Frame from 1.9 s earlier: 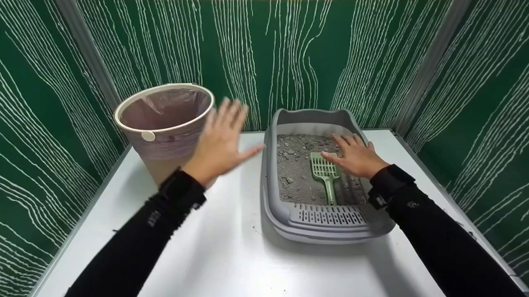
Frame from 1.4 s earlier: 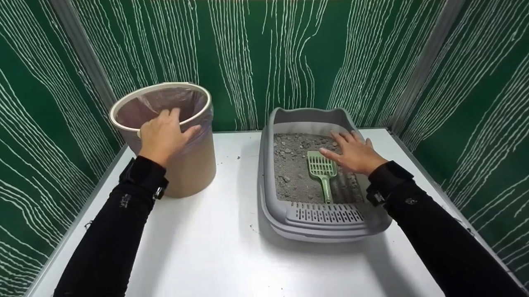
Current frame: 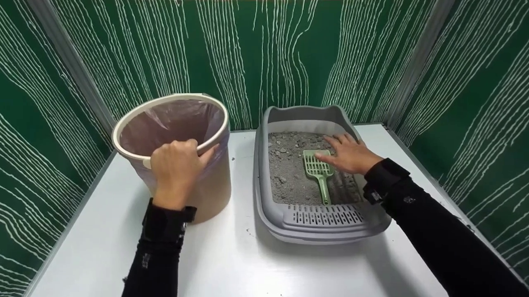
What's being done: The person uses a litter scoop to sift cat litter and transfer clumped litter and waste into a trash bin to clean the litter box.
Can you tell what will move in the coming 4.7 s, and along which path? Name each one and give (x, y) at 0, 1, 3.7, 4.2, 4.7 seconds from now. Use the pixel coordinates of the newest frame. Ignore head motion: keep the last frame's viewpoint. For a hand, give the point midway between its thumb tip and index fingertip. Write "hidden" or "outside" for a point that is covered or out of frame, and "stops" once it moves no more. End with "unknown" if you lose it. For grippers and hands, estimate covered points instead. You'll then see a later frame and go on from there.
beige trash bin with plastic liner: (177, 155) (193, 166) stops
green slotted litter scoop: (319, 168) (319, 168) hidden hidden (331, 177)
left hand: (214, 153) (233, 179) stops
right hand: (331, 143) (339, 170) unknown

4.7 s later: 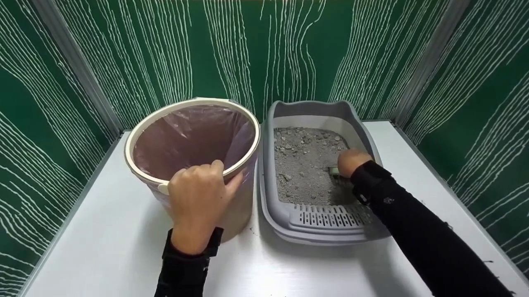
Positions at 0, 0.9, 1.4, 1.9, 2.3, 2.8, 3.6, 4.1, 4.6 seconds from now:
green slotted litter scoop: (339, 176) (333, 165) (335, 157) (337, 148) (338, 142) (337, 141) stops

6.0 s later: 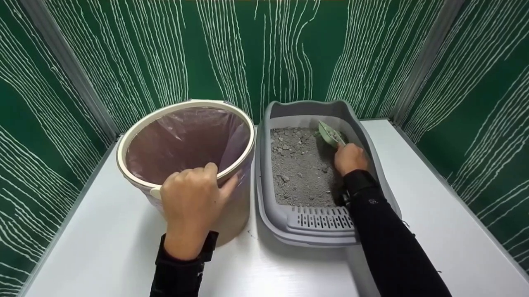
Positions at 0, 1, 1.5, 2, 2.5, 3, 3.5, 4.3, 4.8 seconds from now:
green slotted litter scoop: (331, 136) (331, 136) (329, 136) (330, 137) (330, 136) (328, 134) (328, 136) (325, 134) (322, 120)
right hand: (352, 147) (351, 144) (351, 146) (350, 145) (351, 144) (348, 144) (348, 143) (345, 142) (342, 132)

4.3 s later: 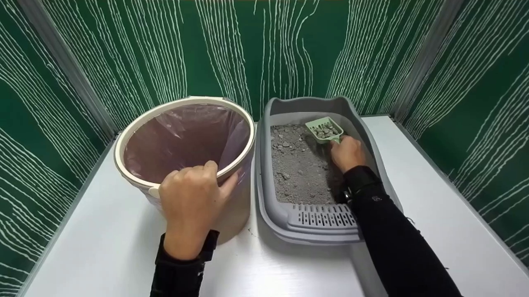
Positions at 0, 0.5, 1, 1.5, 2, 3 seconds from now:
green slotted litter scoop: (326, 130) (323, 116) (322, 73) (263, 73) (233, 111) (218, 130)
left hand: (234, 177) (236, 178) (243, 181) stops
right hand: (346, 139) (344, 129) (347, 84) (301, 79) (273, 116) (264, 119)

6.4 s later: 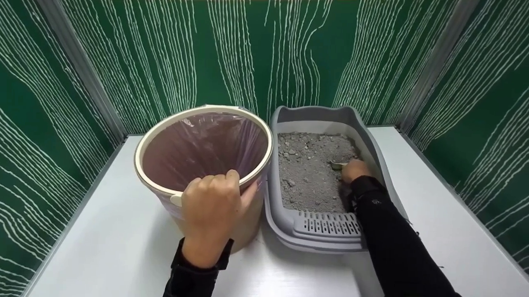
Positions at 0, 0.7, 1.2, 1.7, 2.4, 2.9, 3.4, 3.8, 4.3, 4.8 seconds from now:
green slotted litter scoop: hidden (342, 148) (341, 142) (339, 140) (337, 138) (338, 137) (336, 138) stops

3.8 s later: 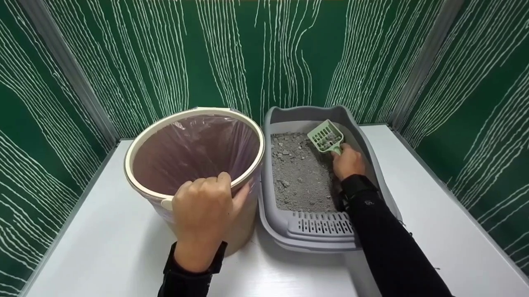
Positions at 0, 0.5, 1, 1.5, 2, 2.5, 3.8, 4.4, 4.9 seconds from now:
green slotted litter scoop: (326, 138) (327, 137) (326, 134) (313, 113) (261, 92) (231, 136) (335, 150) (335, 165) (335, 174)
right hand: (348, 146) (348, 147) (347, 144) (339, 120) (299, 103) (266, 136) (353, 149) unknown

